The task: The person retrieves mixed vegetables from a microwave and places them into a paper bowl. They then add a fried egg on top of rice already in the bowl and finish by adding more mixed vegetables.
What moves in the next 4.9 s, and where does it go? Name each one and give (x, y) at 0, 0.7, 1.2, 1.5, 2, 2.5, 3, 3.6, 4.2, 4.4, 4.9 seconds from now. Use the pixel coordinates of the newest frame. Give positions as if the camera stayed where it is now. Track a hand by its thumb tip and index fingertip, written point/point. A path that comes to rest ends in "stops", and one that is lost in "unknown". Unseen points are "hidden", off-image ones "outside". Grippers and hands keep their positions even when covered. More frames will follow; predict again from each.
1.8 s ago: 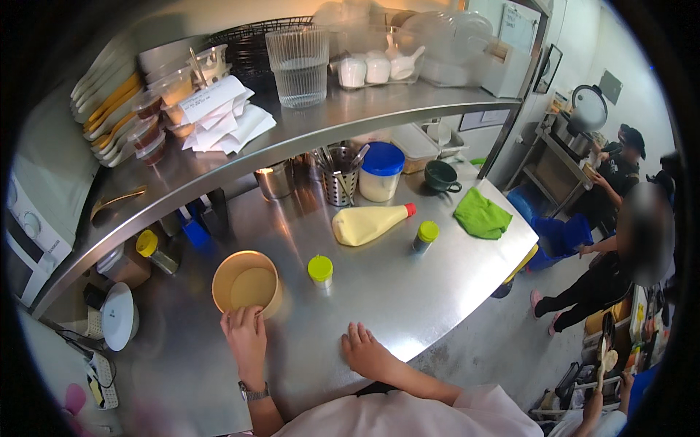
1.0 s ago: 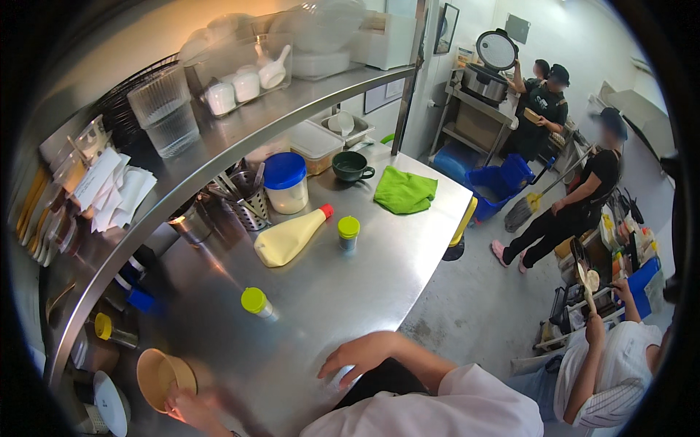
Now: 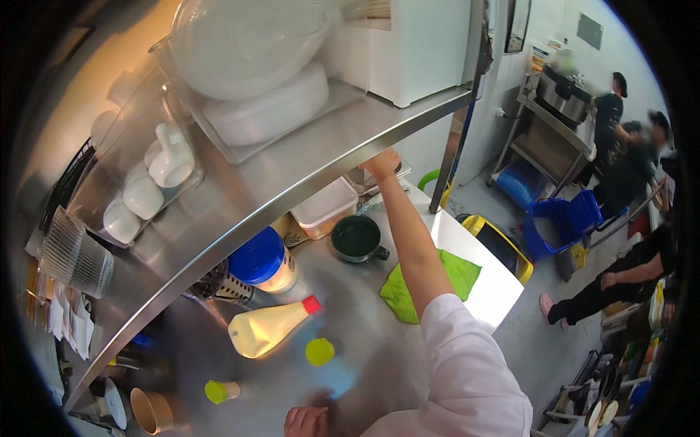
white plastic rice mold scoop: hidden hidden hidden hidden (362, 171) (364, 169) (363, 173) (364, 175) (368, 175) (395, 155) (408, 187)
left hand: (326, 417)/(326, 412) (331, 407)/(331, 403) (324, 416)/(323, 412) (327, 415)/(326, 412) (329, 415)/(329, 412) (331, 422)/(331, 419) (329, 422)/(330, 420) (288, 428)/(288, 427) (297, 436)/outside stops
right hand: (363, 160)/(376, 151) (380, 150)/(380, 152) (362, 157)/(368, 159) (358, 169)/(365, 173) (367, 159)/(379, 168) (375, 157)/(379, 158) (378, 168)/(380, 171) (385, 160)/(384, 163) (386, 156)/(391, 159) (396, 164)/(394, 167) (448, 202)/(441, 197)

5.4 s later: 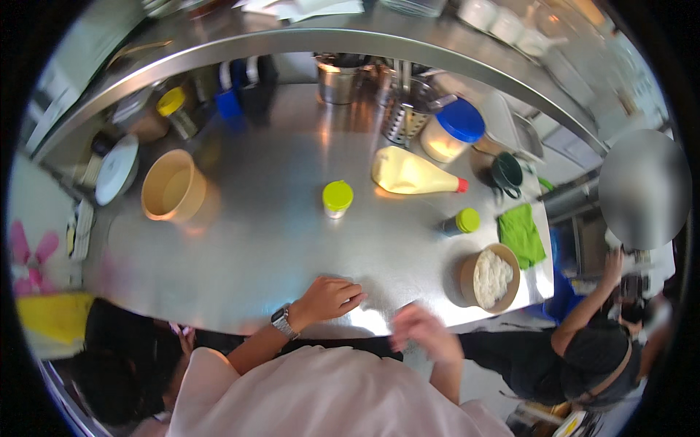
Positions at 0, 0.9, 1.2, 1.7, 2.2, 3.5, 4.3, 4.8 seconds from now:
brown paper bowl: (174, 188) (174, 188) (171, 183) (243, 208) (269, 219) stops
left hand: (360, 295)/(351, 295) (284, 245)/(281, 231) (200, 203)/(188, 181) (248, 249)/(253, 236) (140, 164)/(133, 154) (41, 147)/(36, 154) (45, 221)/(29, 246) (40, 251)/(34, 270)
right hand: (420, 332)/(406, 319) (342, 332)/(341, 327) (324, 298)/(322, 289) (304, 260)/(302, 244) (302, 258)/(298, 240) (267, 263)/(263, 244) (48, 103)/(46, 101) unknown

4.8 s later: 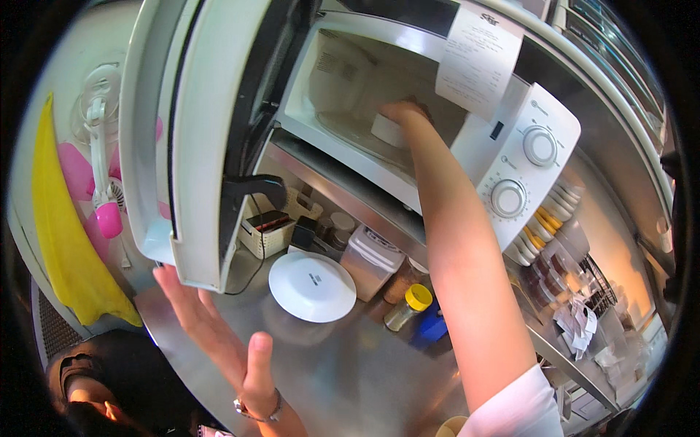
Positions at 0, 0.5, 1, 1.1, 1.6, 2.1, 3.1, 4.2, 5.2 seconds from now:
white microwave door: (208, 137) (201, 141) (202, 150) (200, 154) (206, 165) (214, 177) (231, 164) (306, 91) (417, 104)
white ramekin of mixed vegetables: (389, 129) (393, 132) (394, 133) (396, 135) (392, 135) (377, 121) (368, 414) stops
printed order receipt: (478, 60) (478, 60) (478, 60) (478, 60) (478, 60) hidden hidden (533, 55) (562, 57)
left hand: (269, 333)/(157, 274) (280, 340)/(153, 286) (284, 351)/(153, 285) (282, 355)/(153, 284) unknown
right hand: (382, 111)/(403, 104) (376, 120)/(396, 111) (368, 126)/(385, 113) (367, 124)/(381, 111) (364, 130)/(380, 116) (372, 112)/(345, 112) outside/(384, 401) (468, 82)/(460, 90) (494, 20)/(476, 23)

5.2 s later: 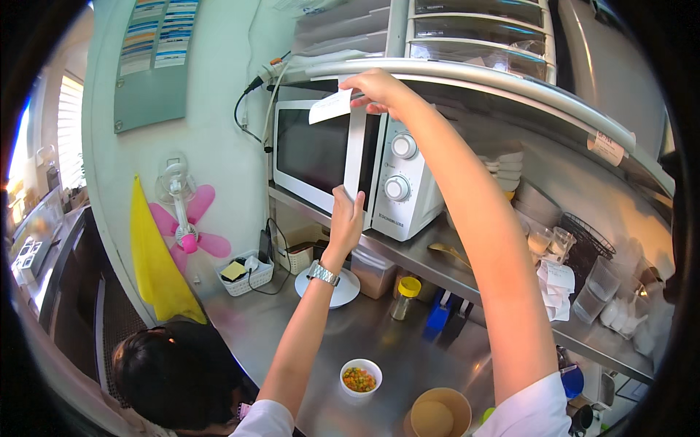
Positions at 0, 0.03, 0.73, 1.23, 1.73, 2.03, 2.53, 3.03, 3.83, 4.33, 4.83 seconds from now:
white microwave door: (323, 153) (323, 153) (325, 150) (332, 165) (332, 165) (332, 165) (332, 165) hidden hidden hidden hidden
white ramekin of mixed vegetables: (360, 379) (360, 379) (360, 379) (360, 379) (362, 373) (365, 373) (378, 380) stops
printed order receipt: (332, 105) (332, 108) (362, 112) (391, 155) (391, 155) hidden hidden hidden hidden hidden hidden
gold spoon: (453, 253) (453, 253) (453, 253) (455, 250) (464, 260) (444, 322) (474, 341) (406, 364) (384, 376) (389, 374) (396, 378)
left hand: (359, 192)/(348, 189) (359, 191)/(348, 189) (369, 187)/(355, 185) (323, 318)/(310, 304) (366, 394)/(352, 349) (368, 392)/(353, 346) (361, 382)/(351, 347) (324, 357)/(330, 350) (330, 365)/(351, 360) (343, 363)/(344, 347) (344, 364)/(349, 366)
right hand: (340, 86)/(339, 89) (339, 89)/(338, 93) (355, 135)/(360, 126) (474, 261)/(478, 254) (491, 266)/(484, 278) (504, 315)/(464, 355) (572, 373)/(490, 379) (421, 371)/(431, 370) (409, 381)/(404, 375) (415, 380)/(406, 371) (416, 383)/(417, 381)

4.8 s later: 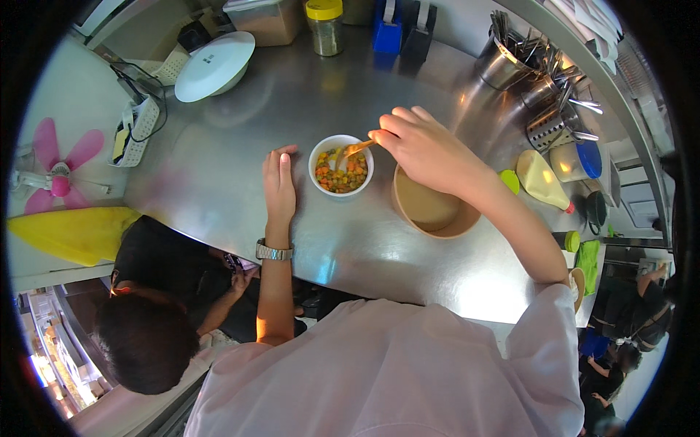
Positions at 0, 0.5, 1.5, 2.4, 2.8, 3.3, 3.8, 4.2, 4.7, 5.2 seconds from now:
gold spoon: (359, 147) (356, 152) (373, 162) (372, 157) (372, 155) (368, 151) (353, 151) (360, 177) (348, 172) (354, 168)
left hand: (283, 154)/(294, 150) (289, 155)/(299, 149) (277, 108)/(293, 107) (278, 108)/(294, 104) (279, 109)/(292, 105) (277, 108)/(292, 104) (279, 109)/(294, 104) (298, 172)/(316, 128) (295, 172)/(314, 124) (297, 154)/(311, 119)
right hand: (391, 149)/(391, 146) (386, 152)/(384, 147) (391, 147)/(395, 151) (390, 144)/(400, 146) (391, 143)/(402, 145) (386, 141)/(396, 139) (373, 151)/(380, 149) (375, 177)/(387, 179) (364, 163)/(380, 170) (374, 159)/(384, 167)

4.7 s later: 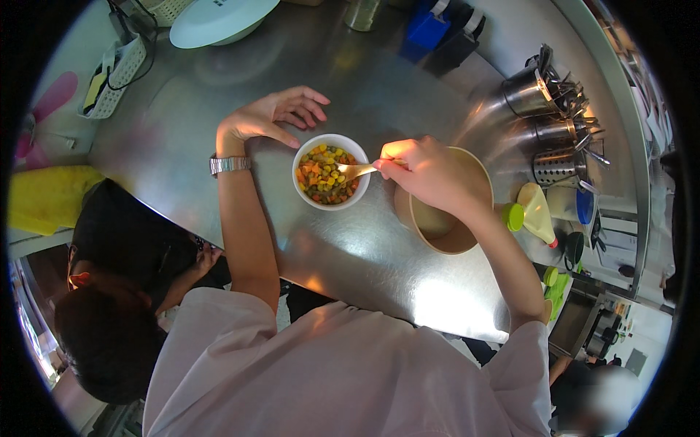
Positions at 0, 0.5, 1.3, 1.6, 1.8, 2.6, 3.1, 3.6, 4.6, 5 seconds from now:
left hand: (297, 156)/(328, 103) (303, 135)/(324, 97) (301, 138)/(323, 96) (300, 140)/(324, 96) (298, 147)/(326, 99) (299, 142)/(326, 98) (291, 140)/(316, 98) (295, 133)/(312, 92) (288, 129)/(314, 82) (284, 138)/(314, 88)
right hand: (381, 164)/(395, 175) (395, 164)/(401, 174) (403, 172)/(409, 181) (384, 166)/(392, 169) (366, 175)/(380, 177) (382, 161)/(390, 169) (380, 162)/(384, 165) (371, 174)/(371, 172) (367, 179)/(375, 175) (367, 179)/(374, 174)

